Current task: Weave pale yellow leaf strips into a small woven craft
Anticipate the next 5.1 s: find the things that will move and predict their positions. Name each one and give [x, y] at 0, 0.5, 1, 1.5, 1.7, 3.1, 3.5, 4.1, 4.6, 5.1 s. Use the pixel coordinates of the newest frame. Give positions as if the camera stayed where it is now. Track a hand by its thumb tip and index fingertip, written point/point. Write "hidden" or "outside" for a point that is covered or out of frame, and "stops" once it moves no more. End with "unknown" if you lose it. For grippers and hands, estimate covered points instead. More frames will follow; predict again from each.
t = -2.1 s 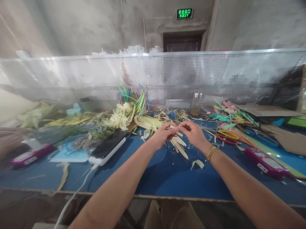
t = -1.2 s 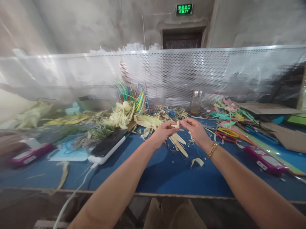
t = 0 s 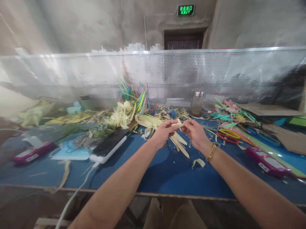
small woven leaf-strip craft: [178, 123] [178, 129] [178, 129] [179, 128] [178, 129] [180, 134] [178, 133] [177, 134] [179, 124] [178, 128]
left hand: [179, 127]/[178, 125] [181, 129]/[179, 130] [182, 132]/[178, 131] [181, 130]/[180, 129] [183, 131]/[178, 133] [180, 128]/[180, 132] [182, 130]/[179, 133] [181, 134]/[178, 133] [179, 132]/[180, 123] [181, 130]/[179, 129]
right hand: [184, 124]/[185, 125] [181, 125]/[181, 128] [183, 124]/[182, 129] [182, 125]/[183, 131] [181, 126]/[183, 134] [182, 125]/[184, 131] [180, 127]/[184, 135] [182, 125]/[186, 134] [188, 121]/[185, 129] [181, 126]/[179, 128]

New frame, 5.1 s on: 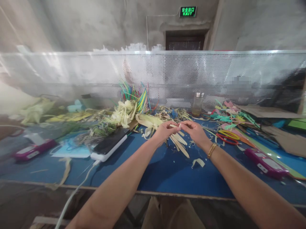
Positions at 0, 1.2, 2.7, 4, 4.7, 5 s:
left hand: [182, 129]/[179, 128] [181, 129]/[179, 129] [179, 134]/[177, 130] [180, 133]/[177, 131] [182, 131]/[180, 134] [180, 131]/[177, 134]
right hand: [182, 125]/[180, 127] [181, 125]/[183, 132] [181, 127]/[183, 134] [181, 125]/[182, 129] stops

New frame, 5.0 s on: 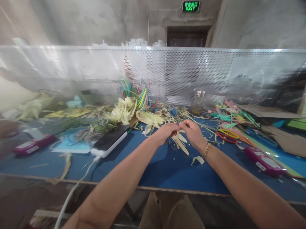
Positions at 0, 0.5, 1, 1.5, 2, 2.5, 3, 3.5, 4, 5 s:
small woven leaf-strip craft: [180, 130] [180, 128] [183, 129] [179, 120] [180, 120] [177, 118] [175, 118] [180, 123] stops
left hand: [181, 129]/[178, 132] [178, 124]/[180, 129] [184, 130]/[182, 130] [180, 123]/[176, 118] [181, 123]/[181, 118] [181, 121]/[181, 116] [180, 120]/[178, 121] [182, 128]/[182, 129] stops
right hand: [180, 124]/[181, 128] [182, 123]/[183, 127] [185, 122]/[183, 123] [177, 126]/[176, 123] [178, 124]/[175, 123] [178, 125]/[174, 128] [175, 128]/[171, 130] [180, 125]/[180, 128] [182, 122]/[183, 126] [181, 123]/[181, 127]

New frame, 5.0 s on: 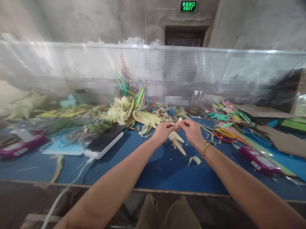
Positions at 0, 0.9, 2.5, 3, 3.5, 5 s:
small woven leaf-strip craft: [179, 122] [176, 121] [176, 123] [175, 123] [182, 131] [179, 120]
left hand: [180, 127]/[180, 129] [181, 128]/[178, 121] [182, 128]/[179, 130] [182, 129]/[179, 129] [183, 132]/[182, 133] [180, 124]/[179, 123]
right hand: [178, 123]/[178, 127] [181, 122]/[181, 124] [180, 123]/[180, 126] [180, 122]/[181, 125] [183, 123]/[182, 121] [180, 122]/[182, 128]

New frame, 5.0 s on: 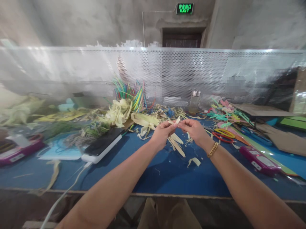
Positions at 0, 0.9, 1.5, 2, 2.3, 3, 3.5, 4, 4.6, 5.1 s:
left hand: [178, 125]/[178, 125] [182, 128]/[179, 130] [180, 128]/[178, 130] [182, 128]/[179, 130] [182, 128]/[181, 128] [182, 128]/[181, 128] [174, 123]/[173, 124] [176, 126]/[175, 127] [182, 130]/[180, 128] [182, 127]/[180, 127]
right hand: [178, 124]/[181, 129] [179, 124]/[178, 126] [179, 122]/[177, 124] [178, 123]/[178, 128] [181, 121]/[182, 126] [179, 122]/[181, 126] [179, 125]/[180, 127] [177, 126]/[176, 126] [178, 123]/[181, 128] [179, 122]/[182, 127]

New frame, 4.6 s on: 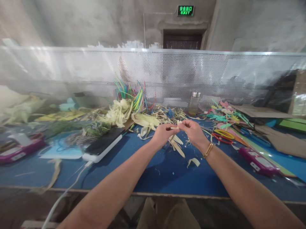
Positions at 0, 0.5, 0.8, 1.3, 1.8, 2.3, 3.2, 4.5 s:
small woven leaf-strip craft: [178, 125] [179, 123] [178, 125] [176, 127] [177, 127] [188, 135] [187, 143] [184, 150]
left hand: [182, 131]/[179, 129] [182, 128]/[180, 127] [180, 127]/[178, 129] [180, 128]/[177, 130] [181, 128]/[179, 131] [191, 136]/[189, 138] [188, 147]/[188, 146] [182, 149]/[185, 151]
right hand: [178, 124]/[181, 129] [179, 122]/[182, 127] [179, 123]/[182, 128] [178, 124]/[181, 129] [179, 125]/[181, 129] [186, 115]/[183, 118] [181, 122]/[179, 122] [152, 129]/[148, 131]

